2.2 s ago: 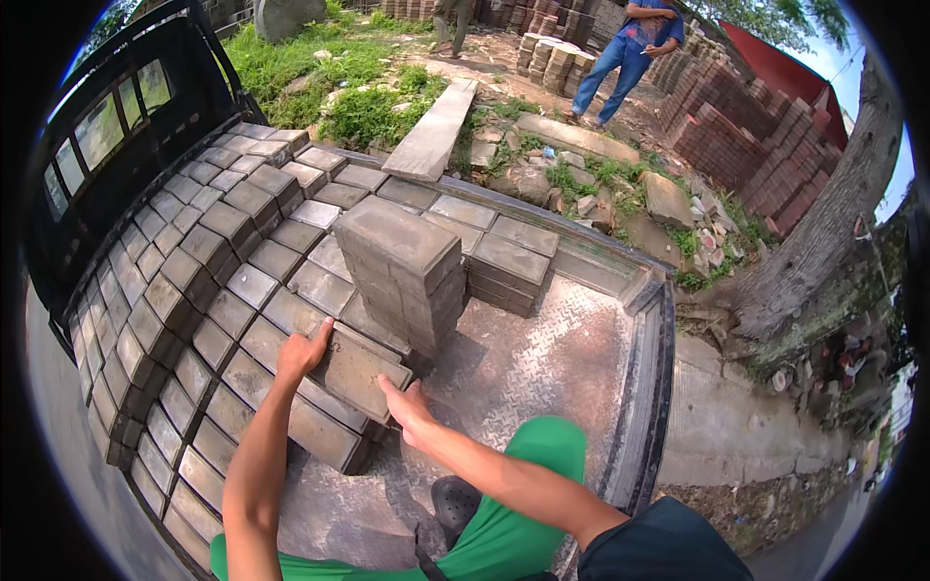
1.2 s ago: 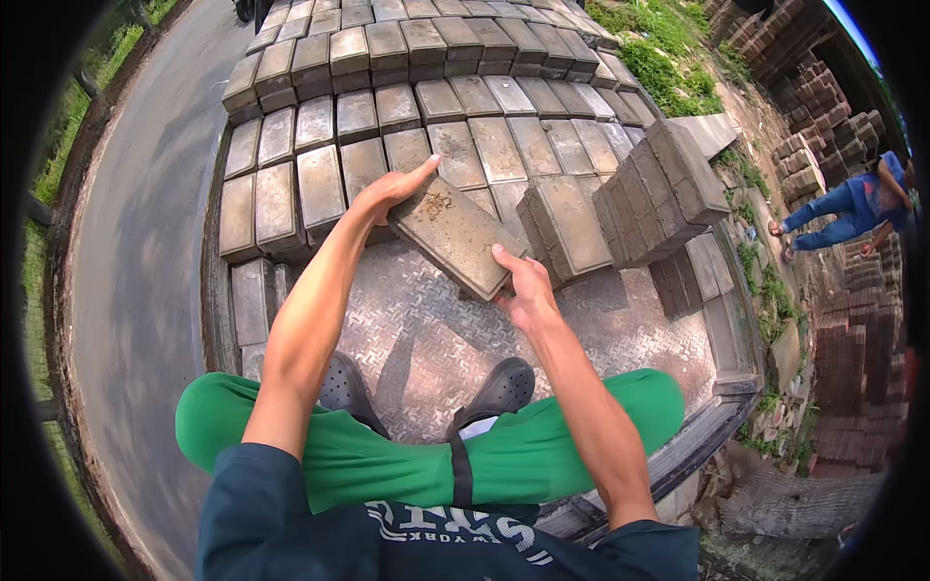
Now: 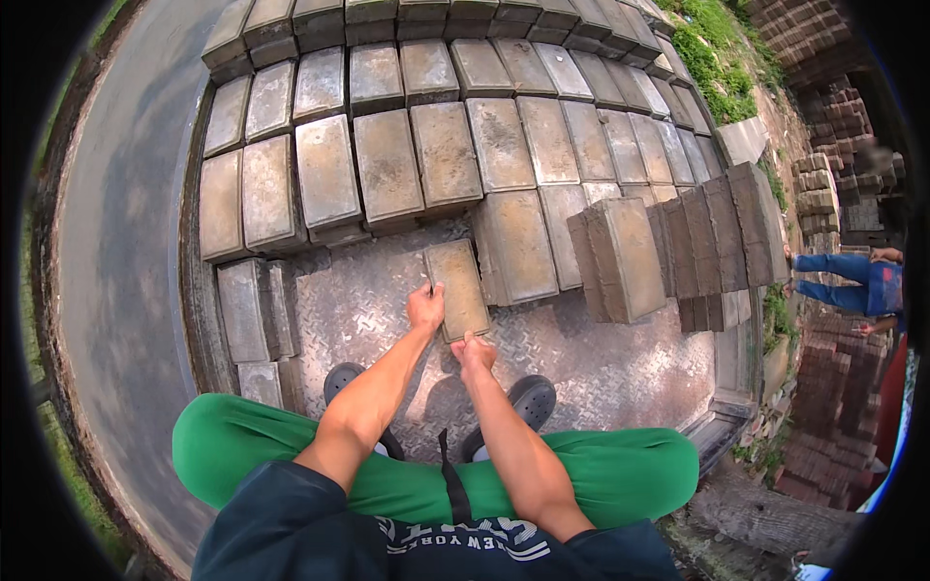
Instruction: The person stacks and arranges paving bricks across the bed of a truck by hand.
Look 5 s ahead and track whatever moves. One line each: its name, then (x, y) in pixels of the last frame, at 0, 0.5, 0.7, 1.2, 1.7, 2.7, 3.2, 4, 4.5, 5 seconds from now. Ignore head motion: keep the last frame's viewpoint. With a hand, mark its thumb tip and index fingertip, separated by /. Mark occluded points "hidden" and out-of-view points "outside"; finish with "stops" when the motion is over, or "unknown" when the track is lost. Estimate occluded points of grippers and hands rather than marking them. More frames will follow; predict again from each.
tan-stained concrete paving brick: (458, 290) (454, 264) (435, 263) (456, 253) (456, 253) (456, 253) (456, 253) hidden hidden hidden
grey-tan concrete paving brick: (629, 259) (629, 259) (629, 259) (629, 259) (633, 266) (443, 303) (436, 328) (451, 281) (453, 257) (451, 259)
left hand: (441, 284)/(434, 283) (435, 258)/(426, 252) (416, 252)/(409, 250) (575, 174)/(564, 173) (630, 195)/(583, 191) (421, 202)/(395, 226) (444, 240)/(423, 260) (451, 269)/(423, 267) (443, 250)/(419, 252) (442, 247)/(418, 246)
right hand: (465, 330)/(462, 335) (452, 306)/(454, 312) (448, 308)/(446, 319) (631, 315)/(627, 321) (644, 279)/(621, 281) (455, 325)/(455, 323) (451, 352)/(448, 347) (471, 314)/(466, 307) (458, 294)/(454, 289) (450, 286)/(447, 287)

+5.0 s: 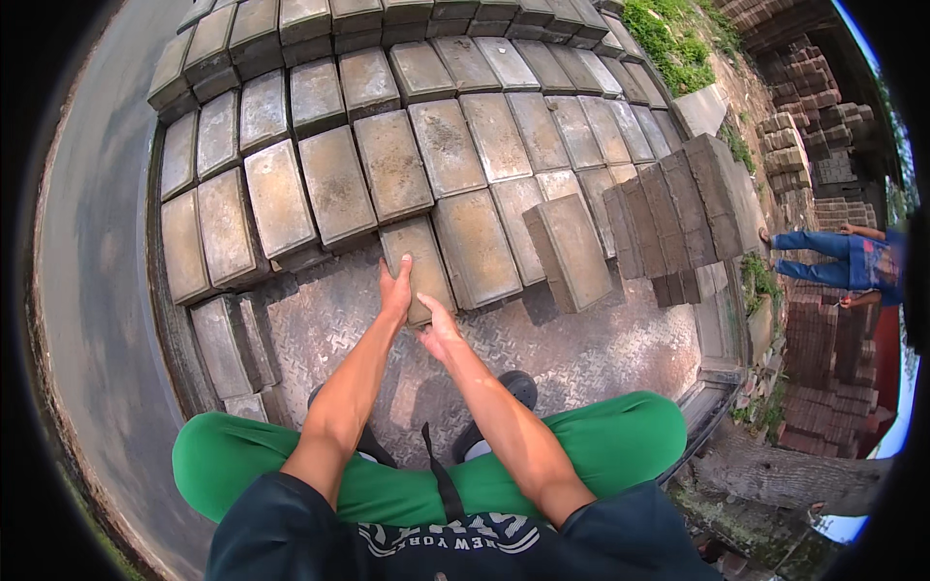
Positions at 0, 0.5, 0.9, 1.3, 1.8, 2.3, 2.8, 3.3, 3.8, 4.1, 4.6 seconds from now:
grey-brown concrete paving brick: (573, 251) (573, 251) (577, 251) (572, 259) (544, 281) (442, 320) (440, 297) (443, 285) (430, 267) (423, 263) (431, 274)
left hand: (409, 255)/(387, 255) (416, 235)/(373, 231) (561, 204)/(535, 184) (583, 206)/(543, 191) (538, 222)/(503, 225) (444, 238)/(413, 248) (423, 267)/(385, 268) (427, 259)/(386, 264) (414, 234)/(387, 242) (411, 224)/(366, 239) (410, 216)/(360, 216)
right hand: (422, 293)/(419, 293) (541, 353)/(547, 354) (608, 277)/(602, 285) (576, 263)/(565, 272) (552, 291)/(570, 298) (445, 332)/(454, 335) (498, 332)/(463, 328) (500, 328)/(462, 292) (490, 302)/(466, 263) (517, 302)/(501, 297) (772, 204)/(772, 218)

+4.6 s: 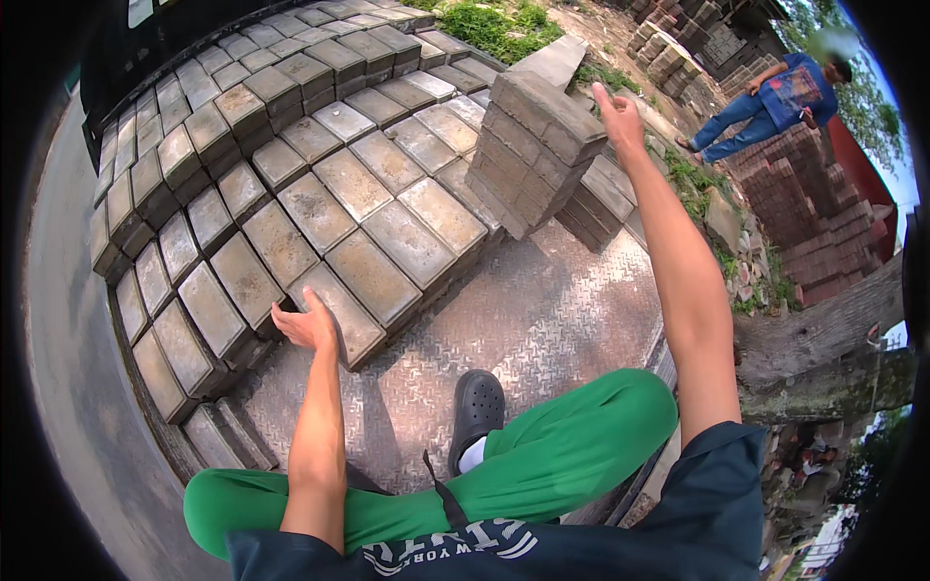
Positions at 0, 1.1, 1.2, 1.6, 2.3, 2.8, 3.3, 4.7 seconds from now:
grey concrete paving brick: (551, 113) (546, 109) (547, 111) (490, 99) (305, 399) (329, 385) (324, 377) (313, 365)
left hand: (310, 283)/(275, 301) (503, 63)/(468, 79) (503, 62)/(467, 79) (418, 56)/(410, 75) (245, 355)/(260, 373) (289, 339)/(303, 343) (332, 372)/(302, 374) (242, 295)/(235, 309)
right hand: (600, 89)/(621, 103) (567, 121)/(589, 148) (568, 121)/(590, 147) (524, 96)/(557, 108) (327, 406)/(357, 387) (358, 400)/(379, 391) (368, 400)/(372, 407) (586, 183)/(590, 198)

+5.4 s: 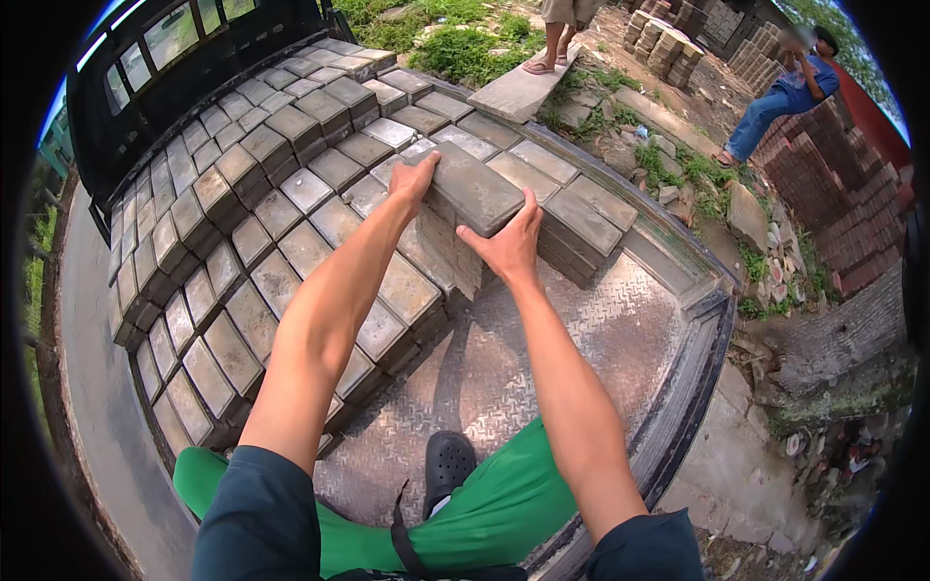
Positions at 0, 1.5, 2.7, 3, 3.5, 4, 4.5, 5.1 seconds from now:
pair of stacked grey paving bricks: (471, 193) (330, 377) (442, 396) (438, 395) (435, 376) (433, 373) (444, 375) (447, 374)
grey concrete paving brick: (453, 250) (453, 250) (453, 250) (453, 250) (453, 250) (453, 250) (470, 226) (513, 263)
left hand: (441, 152)/(404, 169) (281, 365)/(287, 389) (405, 406)/(393, 414) (420, 411)/(391, 412) (422, 403)/(395, 402) (422, 393)/(408, 399) (424, 396)/(412, 400) (430, 396)/(414, 402)
right hand: (461, 229)/(530, 187) (350, 394)/(339, 326) (485, 423)/(466, 387) (478, 425)/(466, 375) (477, 397)/(465, 340) (464, 392)/(446, 339) (467, 266)/(488, 198) (525, 272)/(533, 256)

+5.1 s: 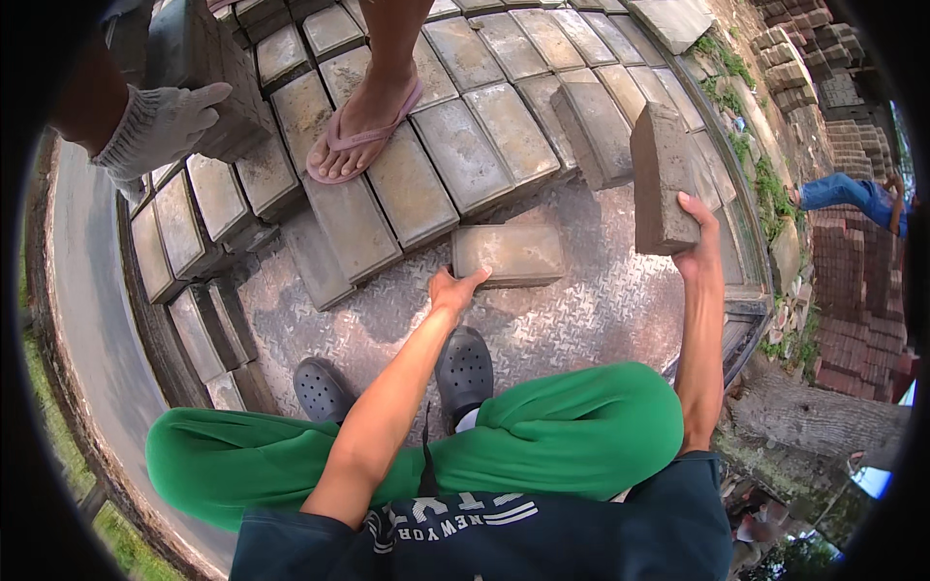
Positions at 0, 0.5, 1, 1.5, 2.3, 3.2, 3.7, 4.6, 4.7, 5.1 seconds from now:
pair of stacked grey paving bricks: (507, 254) (502, 250) (509, 255) (506, 257) (492, 286) (420, 327) (265, 289) (311, 258) (315, 254) (308, 258)
grey concrete paving brick: (666, 179) (571, 279) (602, 301) (576, 309) (572, 325) stops
left hand: (485, 272)/(457, 272) (475, 246)/(444, 265) (487, 256)/(457, 271) (528, 297)/(511, 229) (514, 302)/(522, 249) (407, 356)/(442, 271) (263, 302)/(302, 258) (294, 265)/(306, 265) (296, 264)/(309, 264) (291, 271)/(305, 263)
right hand: (678, 195)/(669, 180) (588, 302)/(577, 283) (613, 318)/(611, 300) (555, 337)/(600, 315) (540, 314)/(535, 247) (469, 375)/(452, 268) (289, 334)/(298, 270) (334, 308)/(339, 305) stops

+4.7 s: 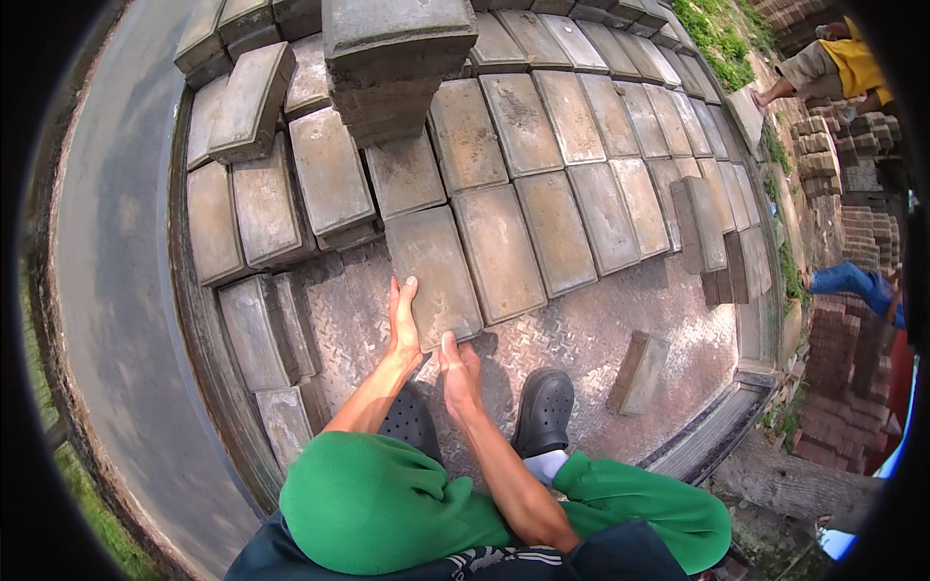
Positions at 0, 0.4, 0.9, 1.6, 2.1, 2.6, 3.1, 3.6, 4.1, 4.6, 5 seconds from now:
pair of stacked grey paving bricks: (434, 276) (428, 279) (416, 276) (433, 274) stops
grey concrete paving brick: (638, 373) (638, 373) (638, 373) (641, 369) (644, 368) (576, 422) (350, 380) (341, 313) (377, 292) stops
left hand: (410, 282)/(402, 278) (400, 287)/(403, 277) (395, 279)/(385, 273) (419, 277)/(394, 271) (416, 278)/(398, 269) (304, 358)/(331, 362) (234, 396)/(244, 383) (307, 341)/(313, 324) (371, 283)/(336, 268) (375, 284)/(343, 266) (376, 309)/(346, 292)
right hand: (447, 334)/(439, 332) (445, 338)/(440, 334) (505, 344)/(514, 353) (619, 383)/(667, 369) (642, 364)/(655, 355) (594, 449)/(605, 361) (358, 417)/(380, 332) (345, 361)/(365, 319) (410, 360)/(426, 354) (443, 369)/(448, 368) (433, 352)/(439, 348)

